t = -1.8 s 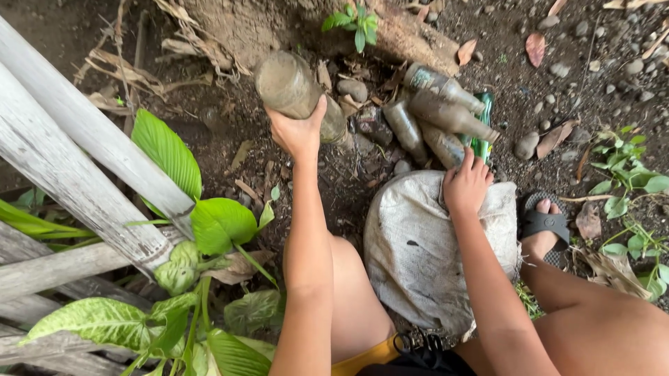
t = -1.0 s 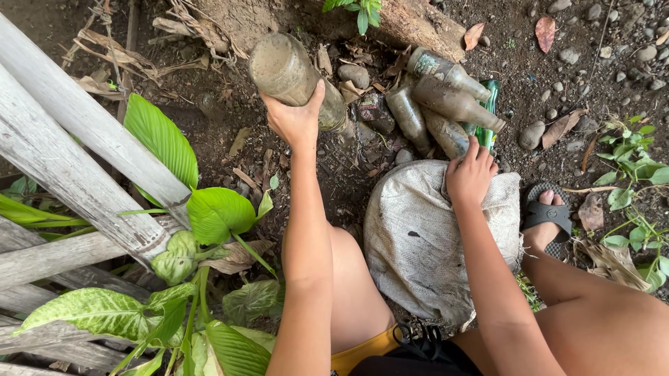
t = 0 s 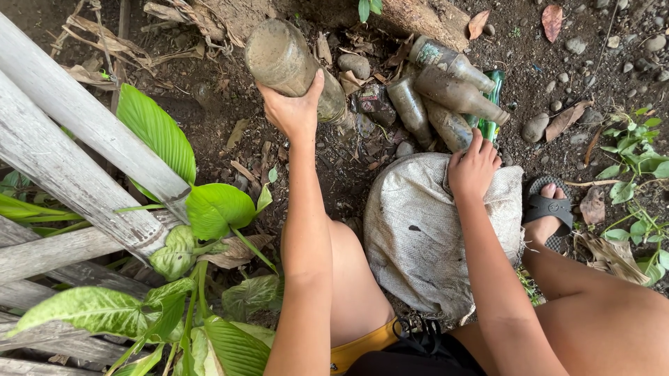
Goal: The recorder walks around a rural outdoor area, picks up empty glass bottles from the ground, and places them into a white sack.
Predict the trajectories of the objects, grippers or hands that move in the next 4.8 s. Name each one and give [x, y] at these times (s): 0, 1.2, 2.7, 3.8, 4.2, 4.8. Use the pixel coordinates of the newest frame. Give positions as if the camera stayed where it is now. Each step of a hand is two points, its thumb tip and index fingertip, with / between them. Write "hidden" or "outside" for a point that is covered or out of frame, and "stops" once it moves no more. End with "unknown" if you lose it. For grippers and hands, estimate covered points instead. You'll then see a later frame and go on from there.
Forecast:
left hand: [321, 72]/[264, 66] [321, 73]/[265, 68] [321, 70]/[262, 65] [314, 70]/[255, 69] stops

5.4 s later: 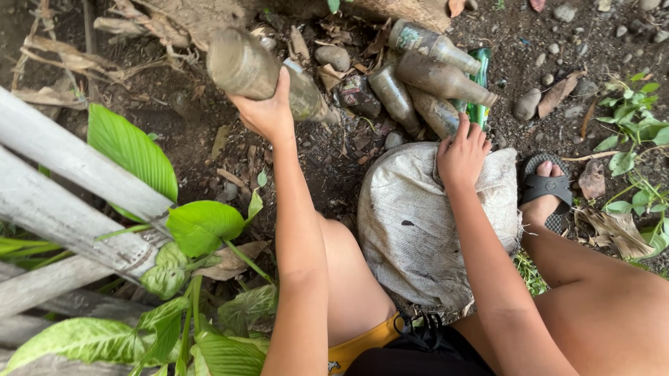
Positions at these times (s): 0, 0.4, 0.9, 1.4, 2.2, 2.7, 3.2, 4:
large dirty glass bottle with blue label: [272, 81] [321, 104] [340, 122] [327, 116] [347, 100] [352, 98] [357, 91] [359, 86]
mud-coated brownish glass bottle: [442, 78] [442, 78] [438, 83] [377, 125] [381, 110] [381, 99] [386, 97] [388, 93]
clear glass bottle with green-white label: [432, 46] [432, 46] [432, 46] [432, 46] [432, 46] [432, 46] [430, 41] [472, 37]
left hand: [284, 68]/[222, 76] [303, 83]/[281, 91] [307, 102]/[306, 125] [308, 111]/[340, 125] [376, 115]/[367, 86] [382, 109]/[374, 90] [392, 99]/[377, 77] [395, 91]/[376, 71]
right hand: [451, 138]/[465, 113] [472, 114]/[503, 83] [454, 101]/[471, 92] [381, 117]/[387, 111] [373, 81]/[395, 81] [367, 77]/[380, 71] [455, 69]/[469, 46] [463, 77]/[472, 81]

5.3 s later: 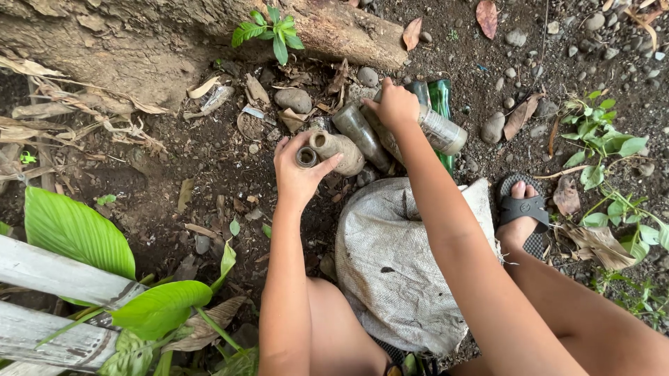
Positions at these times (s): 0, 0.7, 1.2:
large dirty glass bottle with blue label: [306, 157] [306, 157] [303, 185]
dirty glass bottle with worn label: [385, 134] [386, 138] [415, 134]
left hand: [342, 156]/[320, 137] [339, 157]/[320, 137] [326, 165]/[303, 159]
right hand: [361, 104]/[389, 92] [369, 128]/[376, 112] [389, 103]/[405, 85]

